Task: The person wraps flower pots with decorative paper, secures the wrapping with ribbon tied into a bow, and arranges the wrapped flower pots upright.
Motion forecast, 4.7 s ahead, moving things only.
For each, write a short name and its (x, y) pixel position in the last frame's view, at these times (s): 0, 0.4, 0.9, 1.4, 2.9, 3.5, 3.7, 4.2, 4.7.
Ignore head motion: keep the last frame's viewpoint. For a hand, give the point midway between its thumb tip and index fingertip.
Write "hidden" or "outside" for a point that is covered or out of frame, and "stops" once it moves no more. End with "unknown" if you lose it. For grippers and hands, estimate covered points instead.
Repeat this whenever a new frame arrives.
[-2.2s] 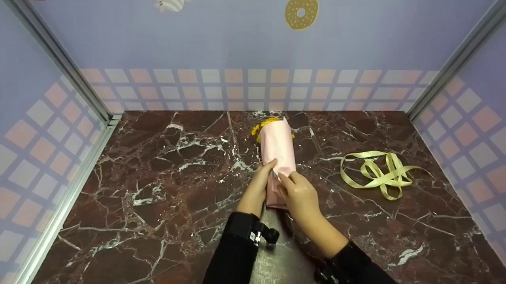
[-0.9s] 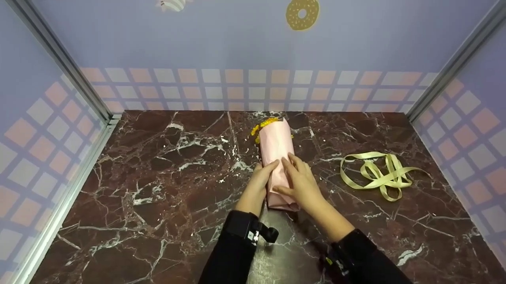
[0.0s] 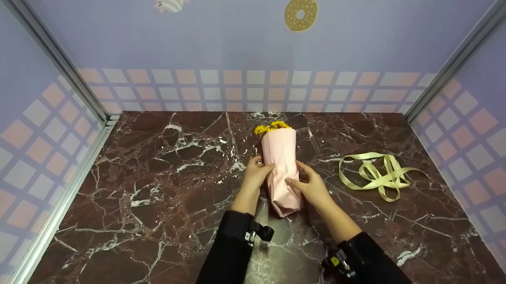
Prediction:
left hand: (264, 157) (270, 162) (278, 165) (279, 164) (272, 158) (269, 162) stops
right hand: (288, 167) (293, 168) (292, 169) (291, 166) (288, 163) (293, 164) (296, 164) (307, 171) (326, 166)

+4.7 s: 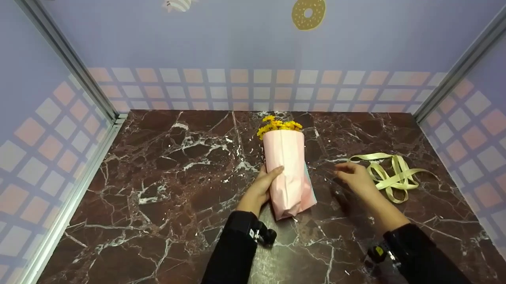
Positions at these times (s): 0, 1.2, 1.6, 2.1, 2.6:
yellow satin ribbon: (390, 177) (380, 174) (378, 166) (363, 159) (362, 150)
right hand: (333, 167) (353, 143) (365, 115) (375, 85) (371, 62)

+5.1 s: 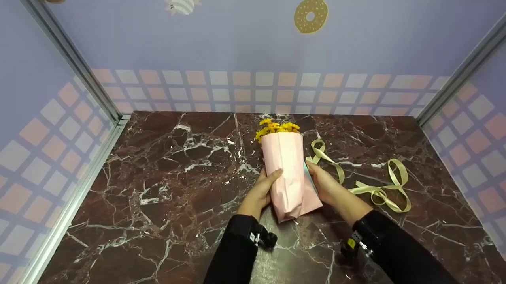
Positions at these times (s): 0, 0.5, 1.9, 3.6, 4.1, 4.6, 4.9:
yellow flowers wrapped in pink paper: (285, 169) (286, 169) (292, 168) (303, 170) (303, 170) (299, 172) (298, 173)
left hand: (274, 164) (276, 164) (275, 154) (292, 170) unknown
right hand: (297, 165) (288, 169) (292, 172) (308, 175) (306, 175) (303, 177) (301, 179)

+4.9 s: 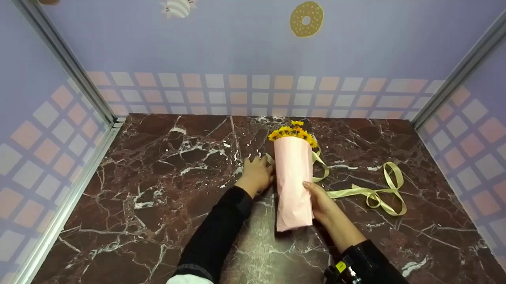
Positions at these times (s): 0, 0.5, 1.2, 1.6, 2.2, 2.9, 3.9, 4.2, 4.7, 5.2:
yellow flowers wrapped in pink paper: (294, 177) (293, 178) (292, 178) (293, 178) (293, 177) (293, 177) (287, 176) (284, 179) (288, 164) (284, 168)
yellow satin ribbon: (354, 190) (352, 192) (352, 192) (338, 189) (320, 180) (319, 179) (329, 188) (328, 189) (336, 180) (330, 180)
left hand: (271, 167) (251, 169) (261, 165) (245, 147) (187, 124) (258, 168) (230, 167) (233, 168) (238, 167) (236, 165)
right hand: (297, 182) (295, 184) (294, 184) (294, 184) (295, 184) (294, 184) (286, 180) (284, 180) (289, 164) (284, 168)

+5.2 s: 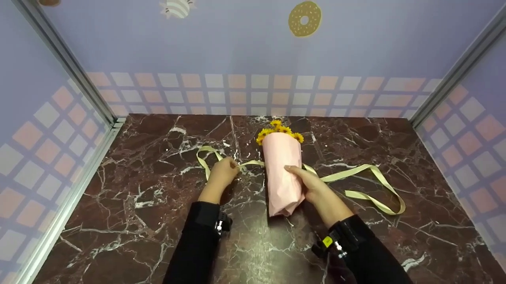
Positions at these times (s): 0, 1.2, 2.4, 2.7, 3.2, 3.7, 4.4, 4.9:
yellow satin ribbon: (329, 178) (330, 175) (330, 175) (330, 175) (330, 175) (331, 175) (283, 140) (287, 142)
left hand: (236, 164) (237, 165) (234, 157) (234, 148) (259, 134) (273, 140) (282, 161) (283, 164)
right hand: (283, 166) (285, 165) (287, 153) (277, 157) (272, 153) (276, 148) (282, 142) (304, 126)

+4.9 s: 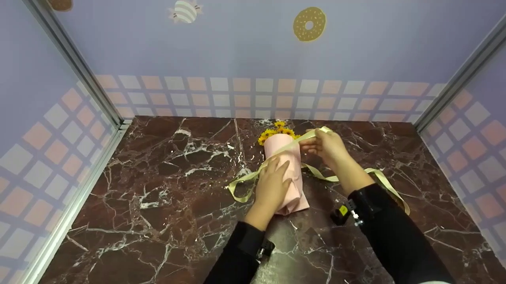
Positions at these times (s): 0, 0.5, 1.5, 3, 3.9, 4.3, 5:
yellow satin ribbon: (291, 145) (289, 143) (298, 147) (302, 160) (304, 160) (303, 163) (303, 165)
left hand: (287, 167) (287, 166) (286, 166) (282, 158) (271, 157) stops
right hand: (308, 129) (346, 119) (409, 129) (302, 162) (301, 163) (299, 169) (303, 172)

